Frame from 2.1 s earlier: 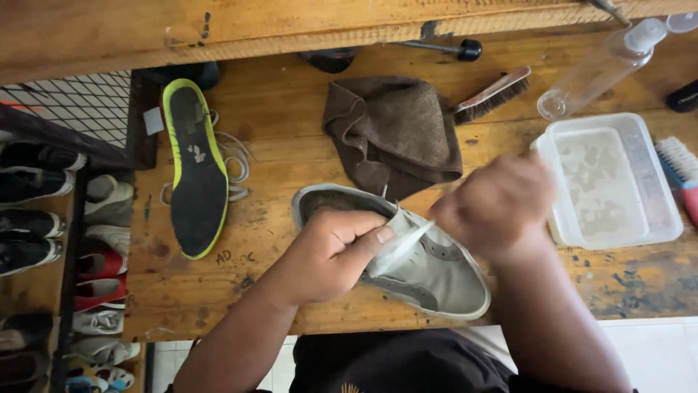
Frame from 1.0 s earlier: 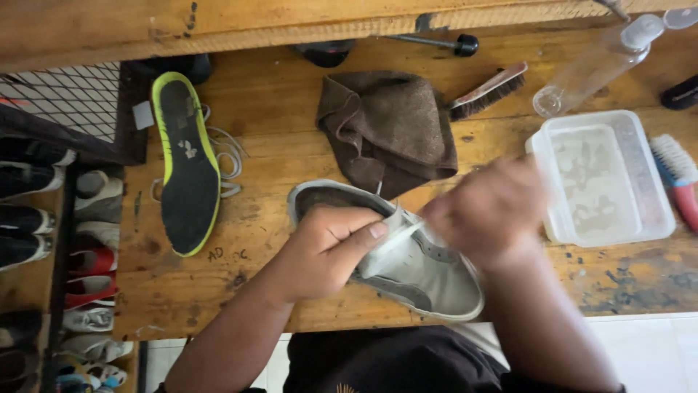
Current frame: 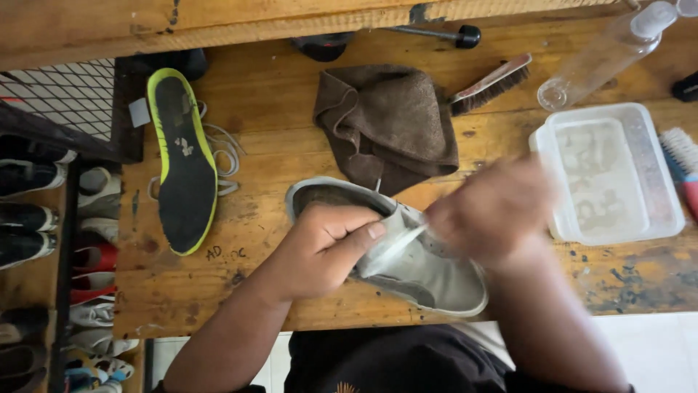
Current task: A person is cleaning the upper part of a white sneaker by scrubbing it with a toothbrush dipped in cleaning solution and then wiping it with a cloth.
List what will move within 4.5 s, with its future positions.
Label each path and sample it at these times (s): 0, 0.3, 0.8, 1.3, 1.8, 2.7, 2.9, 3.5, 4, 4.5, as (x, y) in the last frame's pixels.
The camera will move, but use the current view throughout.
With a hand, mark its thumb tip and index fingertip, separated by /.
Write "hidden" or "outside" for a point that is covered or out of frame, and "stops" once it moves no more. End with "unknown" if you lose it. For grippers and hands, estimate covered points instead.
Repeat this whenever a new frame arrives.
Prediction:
white toothbrush: (421, 229) (404, 241) (408, 237) (413, 234) (413, 235) (438, 219) (421, 233) (484, 172) (485, 192) (491, 210)
white-grey sneaker: (393, 249) (391, 247) (392, 246) (392, 246) (391, 247) (400, 245) (400, 244) (393, 253) (379, 250) (376, 251)
left hand: (384, 226)/(352, 254) (384, 223)/(351, 255) (384, 224)/(352, 254) (386, 226)/(350, 254) (385, 225)/(354, 255) (389, 223)/(352, 250) (388, 225)/(351, 252) (375, 214)/(336, 244) (355, 210)/(361, 238) (359, 210)/(372, 231)
right hand: (447, 190)/(476, 223) (431, 206)/(466, 221) (452, 193)/(464, 219) (449, 192)/(470, 219) (455, 198)/(477, 222) (445, 193)/(490, 199) (449, 205)/(467, 223) (515, 133)/(527, 186) (512, 203)/(514, 200) (508, 234)/(501, 217)

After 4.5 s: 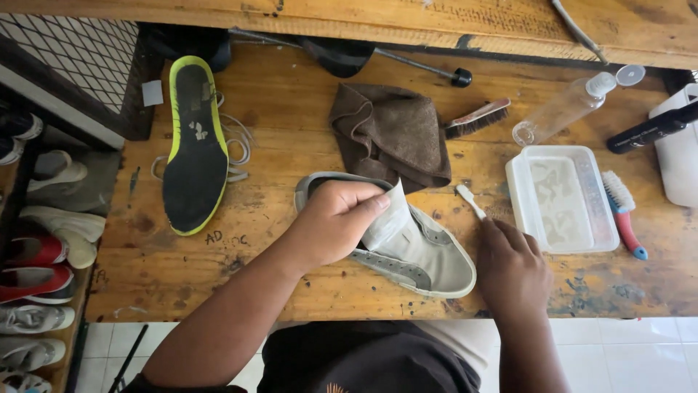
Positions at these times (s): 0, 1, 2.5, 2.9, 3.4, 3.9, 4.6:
brown cloth: (389, 135) (393, 135) (376, 172) (397, 181) (379, 180) (397, 198) (388, 199)
left hand: (378, 198)/(388, 218) (377, 200)/(387, 217) (387, 205)/(392, 215) (380, 202)/(381, 219) (388, 201)/(385, 215) (376, 195)/(365, 211) (367, 204)/(379, 216)
right hand: (490, 238)/(485, 223) (440, 143)/(448, 129) (397, 239)/(396, 245) (468, 210)/(456, 217) (419, 254)/(400, 244) (465, 235)/(453, 244) (418, 264)/(415, 268)

